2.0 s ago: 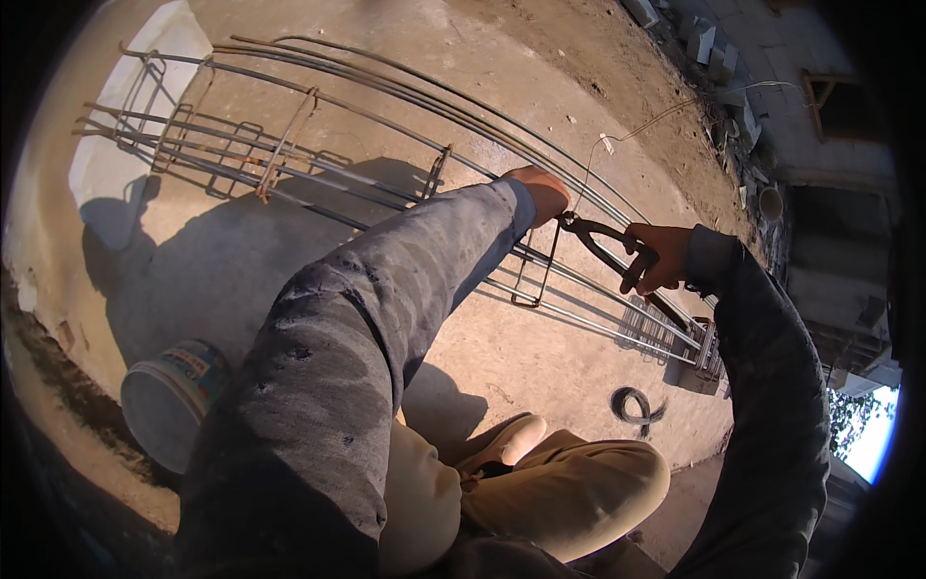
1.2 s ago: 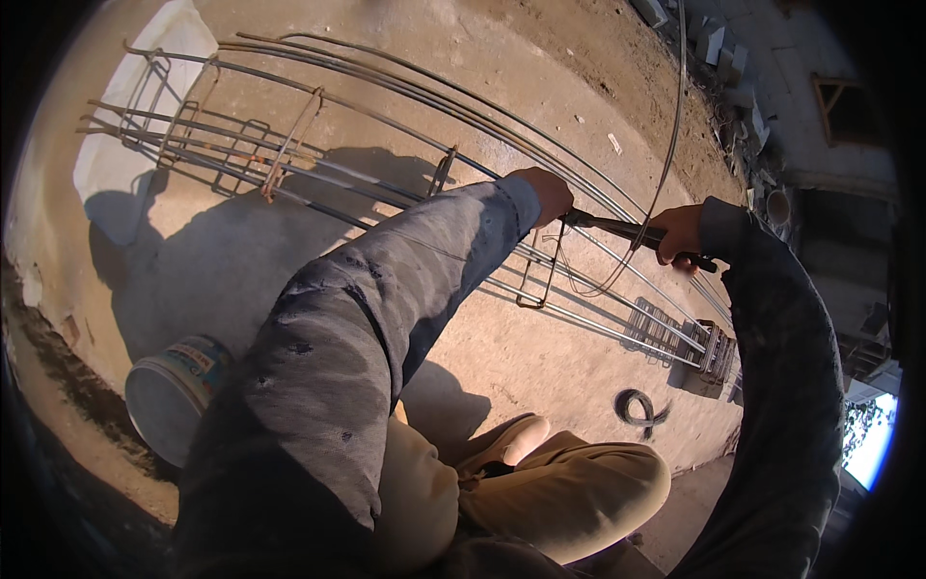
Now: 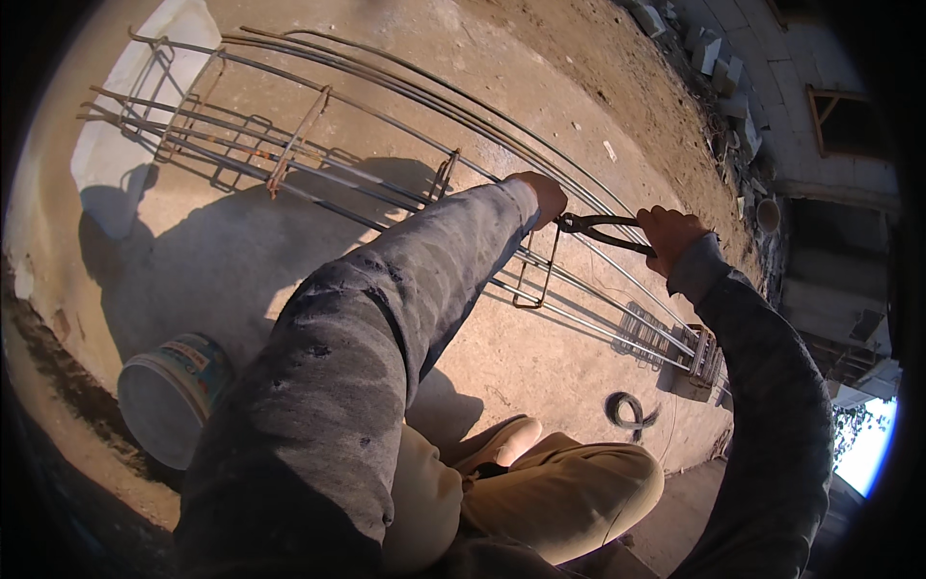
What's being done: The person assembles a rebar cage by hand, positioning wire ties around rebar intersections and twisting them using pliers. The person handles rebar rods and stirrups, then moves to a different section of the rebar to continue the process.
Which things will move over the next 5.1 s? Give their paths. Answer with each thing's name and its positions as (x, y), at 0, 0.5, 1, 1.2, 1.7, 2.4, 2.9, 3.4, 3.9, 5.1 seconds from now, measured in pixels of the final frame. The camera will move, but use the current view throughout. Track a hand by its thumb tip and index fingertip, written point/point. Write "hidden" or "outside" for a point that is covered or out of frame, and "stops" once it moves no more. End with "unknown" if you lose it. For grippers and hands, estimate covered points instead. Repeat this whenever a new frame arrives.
black pliers: (605, 229) (610, 242) (608, 240) (609, 235) (608, 229) (610, 228) (615, 230) (607, 221) (606, 214) (777, 355)
thin tie wire: hidden hidden hidden hidden hidden hidden (588, 148) (586, 160) (580, 77) (767, 334)
left hand: (531, 213)/(538, 215) (538, 211)/(544, 213) (537, 211)/(544, 212) (534, 212)/(539, 214) (542, 212)/(546, 214) (533, 212)/(540, 215) (538, 218)/(541, 215) (540, 211)/(543, 210) (531, 212)/(538, 210) (527, 199)/(547, 196)
right hand: (653, 258)/(649, 223) (651, 294)/(653, 257) (652, 264)/(639, 274) (651, 264)/(645, 267) (667, 239)/(654, 219) (667, 248)/(657, 218) (667, 254)/(661, 238) (646, 244)/(640, 219) (640, 231)/(637, 192) (745, 358)/(753, 359)

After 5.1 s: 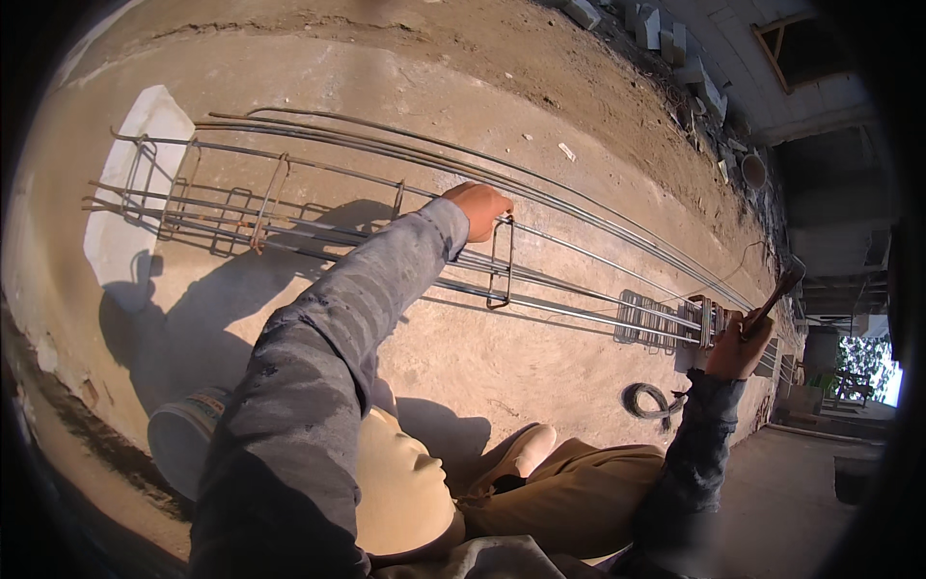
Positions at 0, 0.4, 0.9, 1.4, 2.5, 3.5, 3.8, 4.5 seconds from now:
black pliers: (771, 301) (793, 407) (760, 399) (724, 387) hidden hidden hidden hidden
thin tie wire: (731, 275) (704, 306) (679, 331) (648, 379) (674, 394) hidden hidden hidden
long rebar cage: (557, 282) (613, 299) stops
single steel stirrup: hidden hidden hidden hidden (686, 314) (576, 289) (562, 278) (580, 285)
left hand: (485, 217)/(505, 209) (439, 261)/(448, 262) (473, 276)/(473, 288) (471, 292)/(464, 297) (573, 509)/(580, 484) (556, 528)/(566, 487) (565, 535)/(578, 495) (569, 536)/(580, 495)
right hand: (737, 314)/(747, 313) (784, 390)/(789, 389) (754, 388)/(757, 392) (706, 398)/(710, 394) (677, 334)/(688, 334) (582, 319)/(579, 311) (574, 310)/(573, 302) (581, 316)/(579, 310)

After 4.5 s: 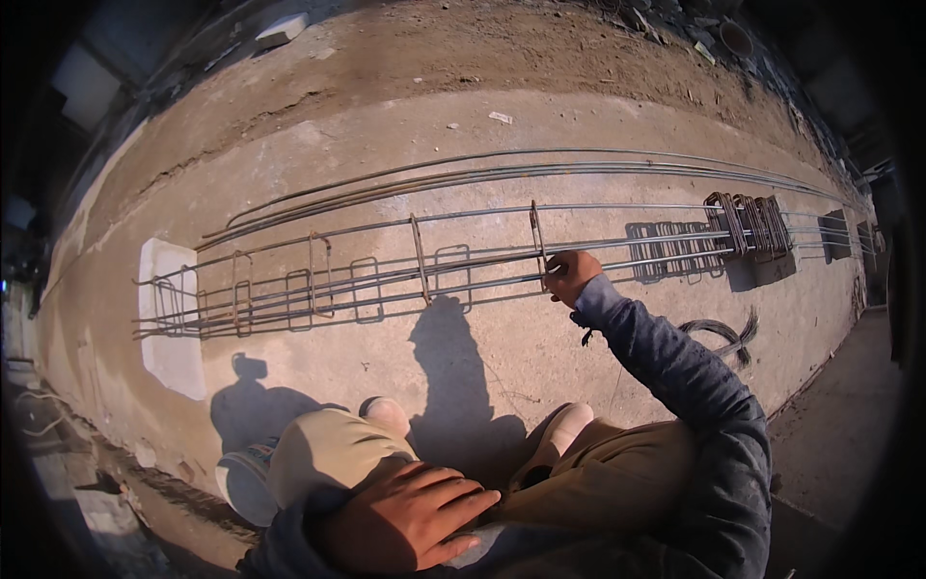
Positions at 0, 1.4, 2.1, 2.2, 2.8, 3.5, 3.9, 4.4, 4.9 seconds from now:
single steel stirrup: (538, 246) (545, 242) (519, 247) (520, 247) (525, 251) (530, 250) (528, 246) (535, 248) (538, 248)
left hand: (485, 542)/(505, 494) (497, 303)/(505, 284) (503, 207)/(514, 196) (503, 207)/(513, 197) (503, 208)/(510, 206) (453, 275)/(478, 246) (434, 464)/(449, 427) (477, 356)/(492, 340) (376, 369)/(393, 345)
right hand: (550, 278)/(552, 272) (561, 289)/(568, 270) (541, 292)/(550, 281) (542, 292)/(550, 281) (543, 296)/(552, 281) (545, 299)/(547, 275) (549, 299)/(546, 271) (561, 289)/(559, 273) (645, 348)/(641, 331)

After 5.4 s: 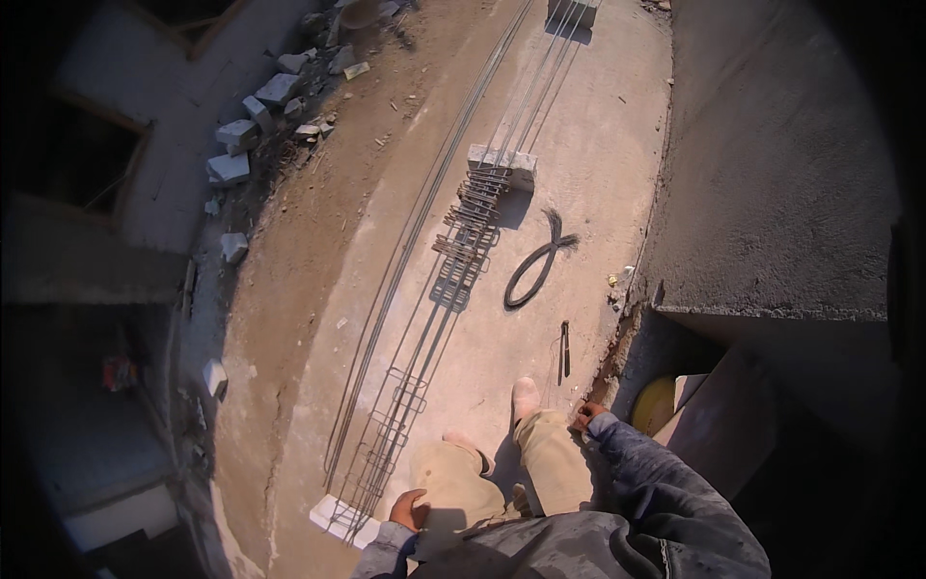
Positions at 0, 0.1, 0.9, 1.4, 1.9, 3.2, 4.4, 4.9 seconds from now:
long rebar cage: (438, 311) (438, 311) (438, 311) (438, 311) (438, 311) (495, 277) (505, 256) (506, 266)
bunch of steel stirrups: hidden hidden hidden (491, 185) (480, 190) (481, 182) (451, 123) (451, 123)
bunch of steel stirrups: hidden hidden hidden (474, 198) (474, 198) (474, 198) (474, 198) (519, 123)
left hand: (428, 507)/(423, 493) (425, 484)/(421, 473) (478, 361)/(469, 358) (490, 301)/(489, 303) (468, 216)/(462, 213) (458, 261)/(459, 253) (462, 240)/(455, 232) (462, 242)/(455, 236)
right hand: (577, 417)/(580, 411) (588, 396)/(590, 390) (529, 201)/(531, 202) (500, 196)/(496, 173) (492, 196)/(494, 191) (502, 186)/(504, 186) (503, 171)/(493, 160) (532, 113)/(530, 105)

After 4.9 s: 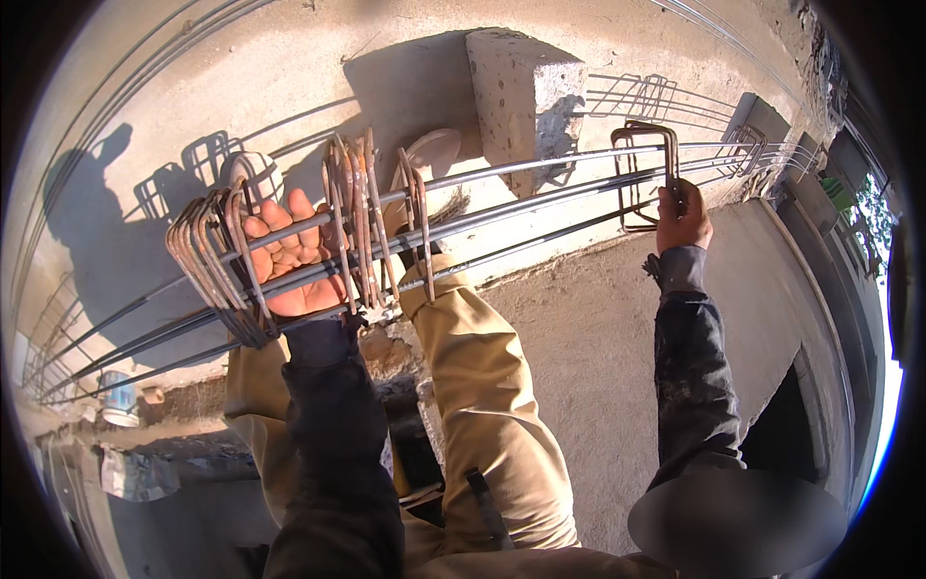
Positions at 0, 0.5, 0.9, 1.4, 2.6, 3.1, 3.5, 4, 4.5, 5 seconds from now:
long rebar cage: (304, 272) (301, 269) (309, 267) (284, 266) (276, 230) (285, 228) (295, 222) (306, 219) (321, 221) (295, 233)
bunch of steel stirrups: (359, 224) (357, 218) (456, 200) (736, 177) hidden hidden hidden hidden hidden hidden
bunch of steel stirrups: hidden hidden hidden hidden (290, 193) (494, 174) (732, 183) hidden hidden hidden
bunch of steel stirrups: hidden hidden hidden hidden hidden hidden (346, 199) (398, 190) (550, 167) (742, 153)
left hand: (254, 256)/(248, 231) (259, 247)/(256, 218) (270, 239)/(266, 214) (265, 229)/(268, 202) (274, 218)/(290, 189) (292, 174)/(324, 146) (294, 178)/(327, 159) (270, 179)/(309, 152) (266, 192)/(287, 169) (294, 190)/(304, 156)
right hand: (666, 205)/(682, 199) (351, 276)/(440, 198) (514, 219)/(546, 169) (517, 253)/(520, 205) (331, 201)/(352, 195) (496, 198)/(502, 195) (376, 232)/(384, 219) (420, 204)/(420, 202) (572, 189)/(576, 180) (663, 196)/(685, 171)

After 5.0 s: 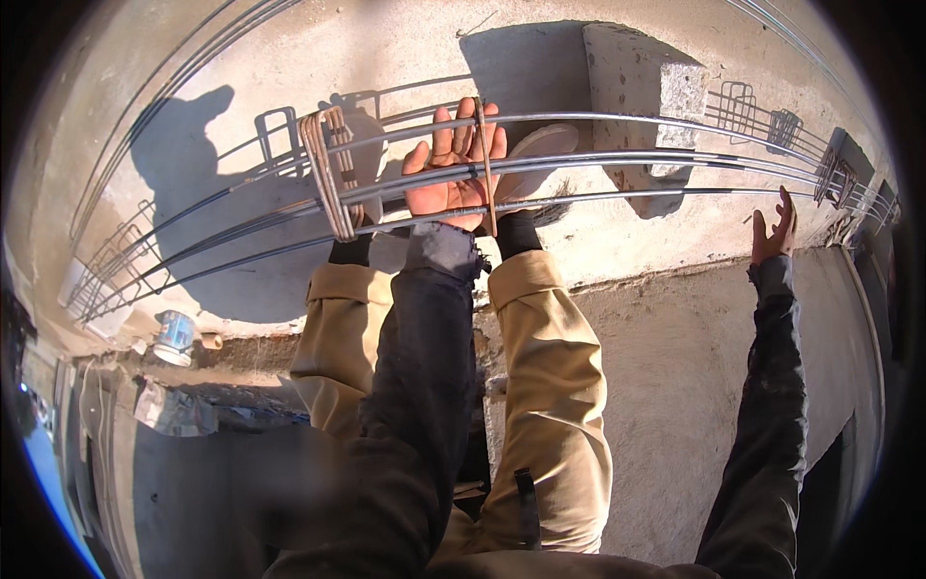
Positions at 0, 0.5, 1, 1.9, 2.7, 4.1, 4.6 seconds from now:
long rebar cage: (434, 177) (378, 183) (263, 201) stops
single steel stirrup: (486, 165) (451, 151) hidden hidden hidden hidden hidden
bunch of steel stirrups: (331, 174) (339, 158) (327, 155) (643, 155) stops
left hand: (426, 145)/(441, 113) (360, 233)/(376, 224) (310, 295)/(320, 284) (325, 419)/(313, 385) (334, 537)/(329, 520) (193, 469)/(192, 458) (146, 216)/(145, 194)
right hand: (762, 216)/(782, 193) (408, 201)/(463, 162) (342, 190)/(366, 183) (501, 315)/(507, 284) (457, 563)/(459, 548) (256, 474)/(254, 466) (178, 239)/(182, 222)

